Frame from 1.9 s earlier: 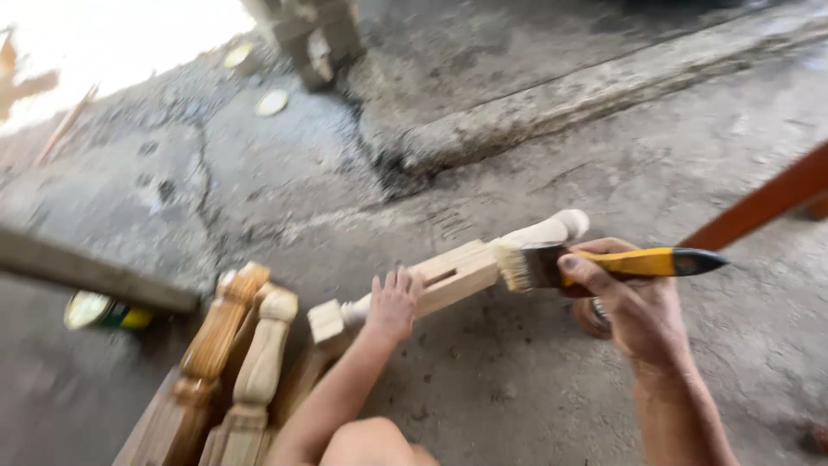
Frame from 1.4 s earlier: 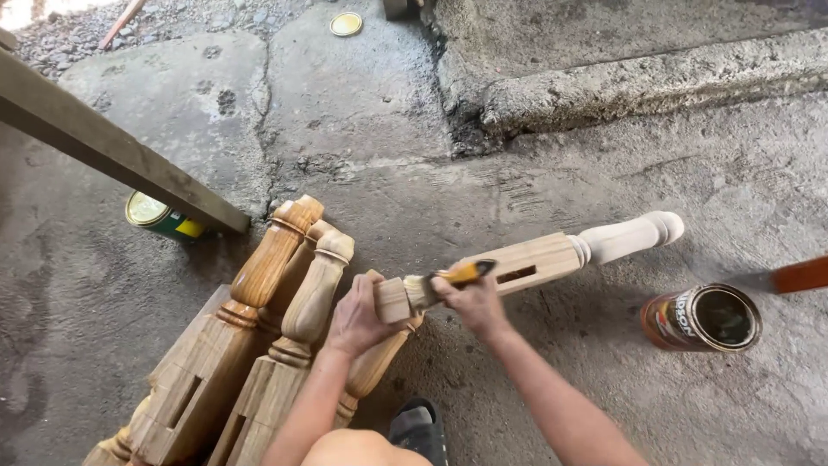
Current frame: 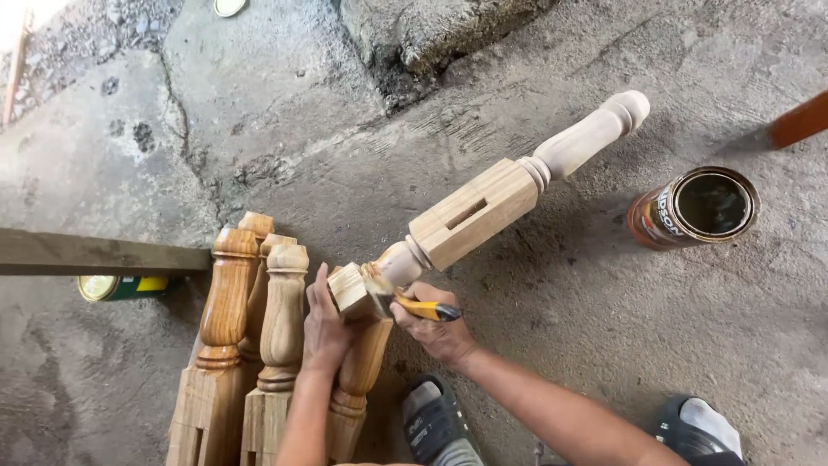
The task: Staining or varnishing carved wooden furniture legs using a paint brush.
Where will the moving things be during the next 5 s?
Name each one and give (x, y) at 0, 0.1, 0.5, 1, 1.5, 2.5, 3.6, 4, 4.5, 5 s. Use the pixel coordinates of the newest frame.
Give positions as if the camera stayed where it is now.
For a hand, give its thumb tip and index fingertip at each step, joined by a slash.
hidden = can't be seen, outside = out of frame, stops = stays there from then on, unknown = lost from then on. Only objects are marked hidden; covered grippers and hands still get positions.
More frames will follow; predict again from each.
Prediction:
pale carved wooden furniture leg: (474, 215) (472, 212) (476, 212) (471, 206) (468, 201) (466, 202) (461, 201) (458, 198) (460, 196) (447, 201)
yellow-handled paint brush: (411, 306) (422, 299) (433, 294) (438, 284) (402, 286) (428, 282) (433, 289) (423, 273) (399, 264) (409, 287)
left hand: (378, 321)/(328, 270) (377, 320)/(329, 273) (382, 309)/(340, 276) (371, 314)/(335, 268) (367, 306)/(333, 269) (362, 310)/(339, 275) (369, 324)/(347, 291) (370, 326)/(346, 291) (369, 326)/(344, 290) (346, 323)/(338, 298)
right hand: (398, 299)/(405, 307) (403, 299)/(413, 307) (415, 296)/(423, 304) (408, 286)/(420, 292) (387, 282)/(402, 289) (406, 285)/(419, 292) (415, 293)/(425, 299) (405, 277)/(414, 287) (388, 278)/(394, 287) (396, 288)/(403, 291)

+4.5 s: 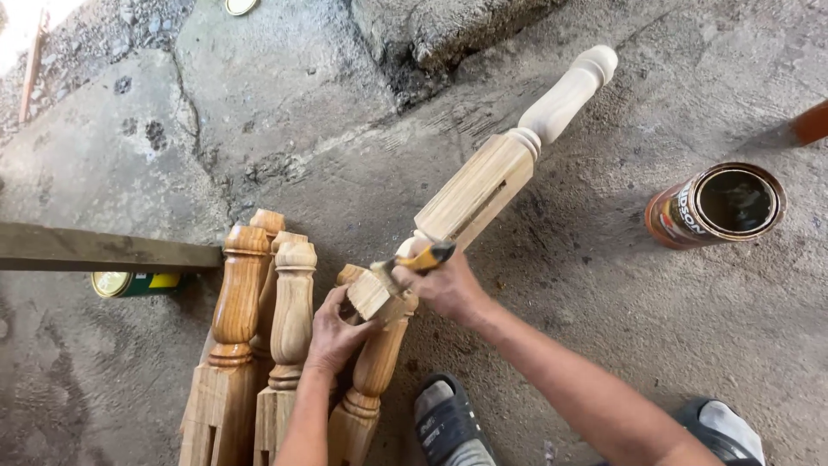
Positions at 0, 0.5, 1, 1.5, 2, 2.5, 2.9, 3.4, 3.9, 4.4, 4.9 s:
pale carved wooden furniture leg: (475, 194) (462, 199) (453, 191) (459, 194) (456, 198) (462, 193) (464, 192) (468, 194) (473, 189) stops
yellow-handled paint brush: (413, 263) (423, 285) (415, 263) (369, 244) (409, 285) (470, 262) outside (824, 183) outside outside outside
left hand: (382, 323)/(358, 288) (360, 320)/(352, 295) (380, 323)/(339, 278) (382, 318)/(338, 280) (385, 327)/(356, 292) (387, 319)/(366, 285) (395, 314)/(361, 282) (400, 311)/(362, 277) (403, 310)/(368, 277) stops
right hand: (401, 276)/(407, 286) (409, 286)/(417, 290) (394, 270)/(405, 275) (362, 259)/(373, 264) (395, 290)/(405, 294) (458, 269)/(469, 268) outside (794, 193)/outside outside outside outside

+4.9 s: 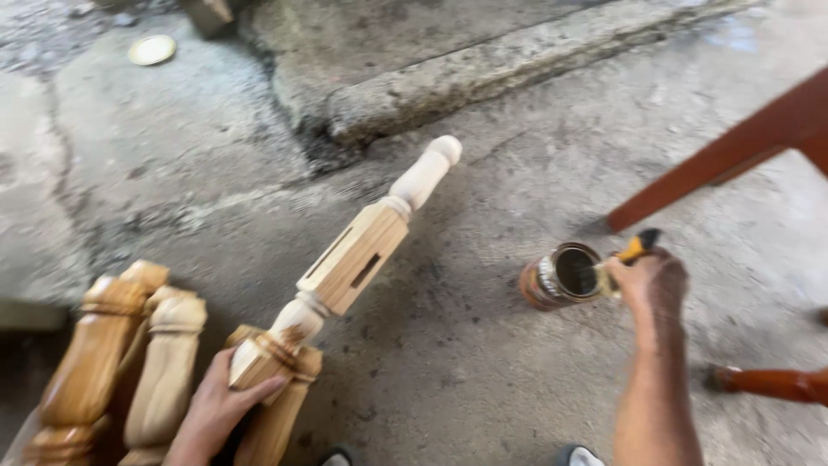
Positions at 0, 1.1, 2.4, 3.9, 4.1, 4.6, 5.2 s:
pale carved wooden furniture leg: (353, 258) (346, 262) (341, 258) (344, 249) (336, 251) (334, 256) (354, 261)
yellow-handled paint brush: (626, 258) (339, 335) (314, 325) (315, 287) (325, 296) (318, 288) (298, 278)
left hand: (278, 382)/(240, 350) (277, 398)/(227, 357) (271, 383)/(225, 355) (262, 364)/(208, 326) (264, 367)/(216, 331) (263, 371)/(216, 343) (276, 388)/(236, 360)
right hand: (609, 262)/(634, 265) (316, 342)/(322, 334) (299, 324)/(300, 315) (302, 291)/(305, 280) (309, 307)/(317, 299) (308, 293)/(312, 286) (292, 289)/(301, 288)

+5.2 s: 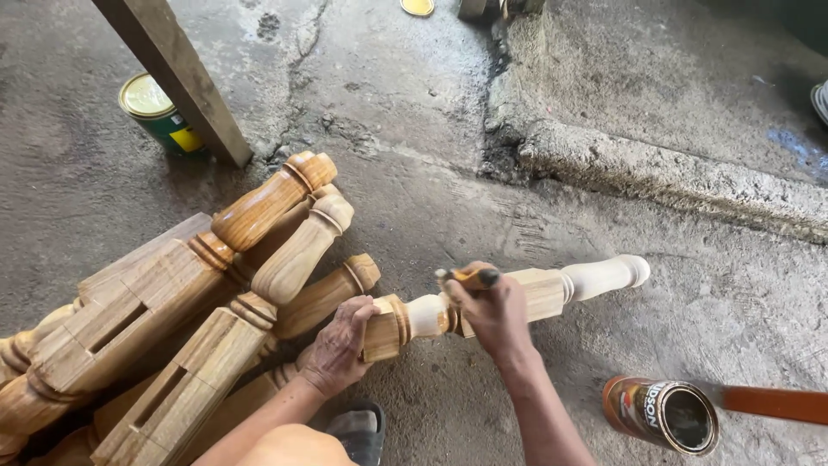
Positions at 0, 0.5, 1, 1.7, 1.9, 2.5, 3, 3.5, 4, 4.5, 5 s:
pale carved wooden furniture leg: (515, 296) (508, 293) (506, 293) (507, 289) (503, 291) (498, 296) (503, 296) (503, 305) (505, 308) (509, 304) (515, 307)
yellow-handled paint brush: (464, 278) (428, 342) (432, 344) (449, 341) (487, 331) (431, 336) (467, 311) (447, 320) (462, 325) (495, 328) (487, 315)
left hand: (377, 351)/(376, 308) (380, 344)/(374, 296) (382, 346)/(372, 291) (384, 343)/(374, 285) (380, 330)/(373, 279) (381, 320)/(368, 257) (377, 327)/(375, 276) (379, 326)/(375, 281) (371, 334)/(378, 298) (392, 349)/(381, 289) (389, 324)/(387, 281)
right hand: (456, 284)/(459, 288) (421, 323)/(423, 325) (422, 332)/(423, 331) (440, 328)/(442, 331) (466, 323)/(468, 323) (427, 323)/(428, 327) (450, 306)/(447, 308) (431, 309)/(432, 313) (450, 318)/(451, 320) (476, 322)/(473, 322) (473, 304)/(476, 308)

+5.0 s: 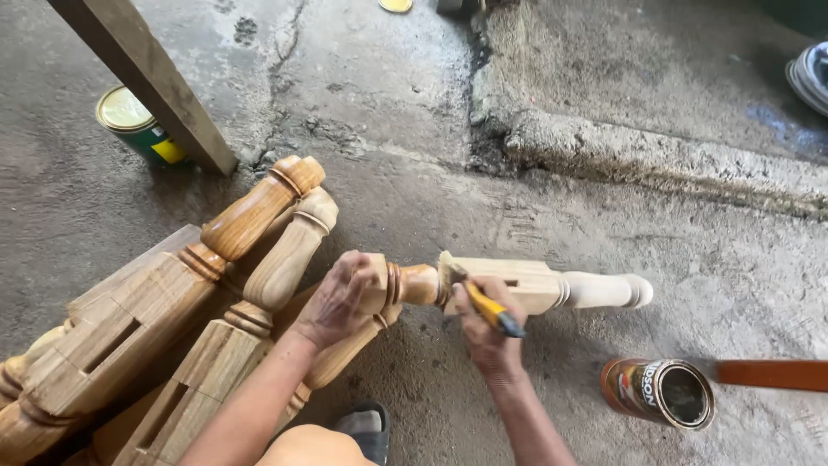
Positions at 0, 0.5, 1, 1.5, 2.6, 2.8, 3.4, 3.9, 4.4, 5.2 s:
pale carved wooden furniture leg: (505, 285) (503, 278) (559, 297) (656, 316) (671, 300) (665, 294) (638, 298) (676, 328) (703, 351) (681, 406)
yellow-handled paint brush: (476, 295) (468, 296) (581, 251) (690, 275) (613, 367) (650, 349) (560, 379) (718, 346) (744, 309) (643, 335)
left hand: (382, 312)/(375, 269) (386, 305)/(368, 245) (451, 324)/(451, 247) (518, 341)/(561, 264) (526, 340)/(518, 237) (520, 335)/(509, 236) (523, 299)/(478, 226) (537, 375)/(536, 271) (550, 416)/(610, 358) (521, 449)/(566, 456)
right hand: (462, 285)/(465, 289) (456, 292)/(463, 293) (553, 250)/(562, 257) (656, 285)/(668, 297) (590, 335)/(601, 342) (614, 331)/(617, 339) (555, 348)/(568, 352) (681, 331)/(673, 330) (693, 323)/(708, 348) (646, 366)/(671, 359)

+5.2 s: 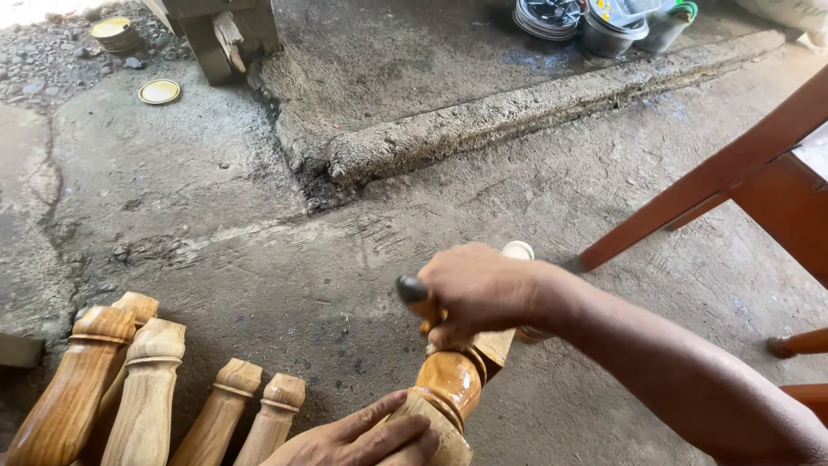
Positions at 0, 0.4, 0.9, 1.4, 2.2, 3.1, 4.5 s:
pale carved wooden furniture leg: (486, 343) (466, 328) (469, 316) (436, 292) (398, 303) (397, 301) (389, 301)
yellow-handled paint brush: (424, 311) (478, 318) (507, 316) (423, 331) (410, 342) (410, 353) (366, 398)
left hand: (389, 463)/(423, 444) (378, 465)/(411, 437) outside/(393, 435) (349, 423)/(297, 363) (256, 401)/(250, 384) (274, 397)/(254, 371) (291, 421)/(249, 379)
right hand: (438, 333)/(449, 318) (469, 343)/(500, 342) (476, 344)/(495, 345) (405, 337)/(416, 340) (382, 340)/(385, 348) (385, 364)/(390, 366) (351, 367)/(353, 370)

